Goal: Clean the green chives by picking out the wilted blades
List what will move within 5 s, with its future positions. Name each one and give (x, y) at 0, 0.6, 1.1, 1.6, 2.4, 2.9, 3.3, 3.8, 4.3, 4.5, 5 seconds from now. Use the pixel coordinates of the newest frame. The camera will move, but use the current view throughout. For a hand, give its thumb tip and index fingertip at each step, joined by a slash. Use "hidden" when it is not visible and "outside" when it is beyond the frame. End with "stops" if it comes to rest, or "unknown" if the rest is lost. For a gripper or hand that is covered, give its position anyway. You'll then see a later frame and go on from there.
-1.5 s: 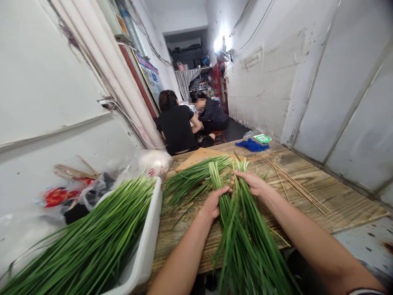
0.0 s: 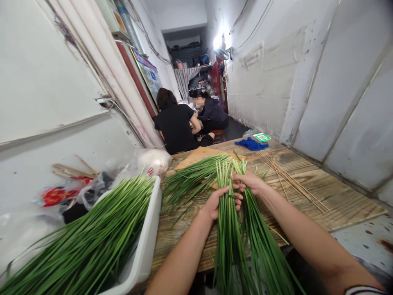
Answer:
left hand: (230, 187)/(238, 189) (227, 185)/(231, 185) (229, 185)/(229, 189) (235, 188)/(232, 190) (226, 187)/(228, 191) (221, 186)/(222, 188) (228, 189)/(230, 193) (229, 187)/(231, 191) (233, 189)/(235, 194) (235, 191)/(238, 196) (231, 187)/(234, 191)
right hand: (229, 178)/(237, 180) (230, 174)/(234, 175) (231, 173)/(235, 175) (231, 170)/(238, 175) (237, 167)/(245, 170) (235, 167)/(243, 170) (232, 171)/(236, 173) (233, 173)/(230, 170) (231, 169)/(233, 175) (228, 178)/(236, 182) (231, 171)/(233, 175)

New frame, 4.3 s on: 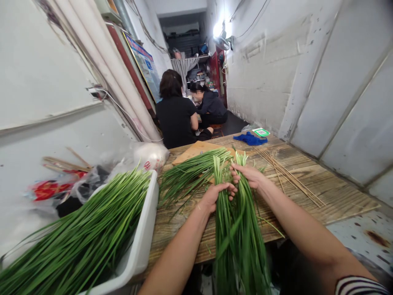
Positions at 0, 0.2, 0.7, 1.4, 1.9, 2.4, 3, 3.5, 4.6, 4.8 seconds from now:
bunch of green chives: (247, 217) (252, 220) (249, 218) (252, 216) (253, 217) (256, 215) (252, 219) (252, 217) (252, 214) (252, 214)
left hand: (231, 184)/(233, 188) (233, 186)/(236, 190) (230, 182)/(232, 186) (224, 182)/(224, 185) (222, 182)/(220, 185) (221, 178)/(219, 182) (231, 186)/(233, 185) (225, 178)/(227, 182) (229, 180)/(229, 183) (228, 180)/(230, 183)
right hand: (229, 164)/(232, 169) (226, 173)/(234, 177) (229, 166)/(232, 170) (231, 169)/(235, 171) (232, 174)/(236, 179) (234, 162)/(240, 169) (228, 166)/(233, 170) (230, 165)/(238, 169) (235, 161)/(243, 166) (236, 162)/(243, 167)

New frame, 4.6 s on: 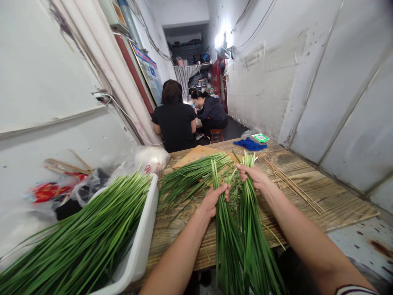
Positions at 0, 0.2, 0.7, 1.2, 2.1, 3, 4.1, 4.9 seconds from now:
right hand: (235, 165)/(243, 171) (235, 167)/(242, 172) (235, 167)/(243, 171) (235, 167)/(242, 170) (237, 166)/(236, 166) (234, 166)/(241, 174) (237, 166)/(242, 167) (237, 164)/(245, 169)

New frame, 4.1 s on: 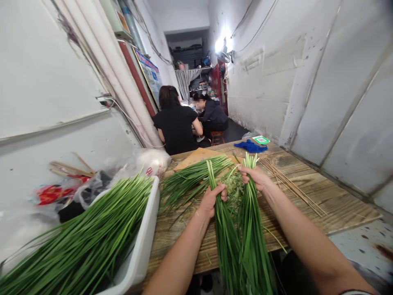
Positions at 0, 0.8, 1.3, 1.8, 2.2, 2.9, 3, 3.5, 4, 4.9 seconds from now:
left hand: (226, 185)/(224, 188) (227, 185)/(224, 188) (229, 187)/(224, 189) (228, 187)/(224, 190) (227, 185)/(228, 189) (226, 185)/(227, 189) (225, 185)/(227, 189) (221, 183)/(223, 186) (217, 180)/(219, 183) (219, 180)/(224, 180)

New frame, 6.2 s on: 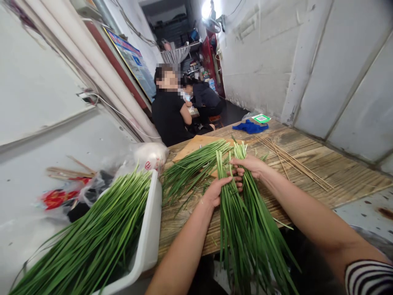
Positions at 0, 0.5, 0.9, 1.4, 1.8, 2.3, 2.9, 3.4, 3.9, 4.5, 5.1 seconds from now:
left hand: (233, 178)/(237, 173) (231, 174)/(231, 175) (231, 175)/(232, 174) (228, 172)/(228, 173) (226, 172)/(228, 172) (229, 175)/(233, 177) stops

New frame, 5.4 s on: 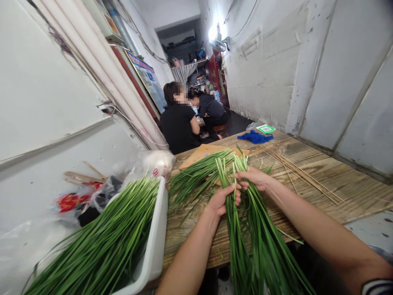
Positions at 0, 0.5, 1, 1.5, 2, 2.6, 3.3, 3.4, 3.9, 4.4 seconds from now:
bunch of green chives: (260, 220) (259, 219) (256, 215) (255, 217) (256, 217) (250, 213) (260, 218) stops
right hand: (234, 178)/(238, 180) (234, 173)/(240, 176) (236, 163)/(242, 166) (230, 172)/(236, 174) (235, 170)/(239, 174) (244, 159)/(248, 162) (233, 170)/(239, 171) (233, 170)/(240, 173) (234, 168)/(242, 172) (234, 170)/(238, 171)

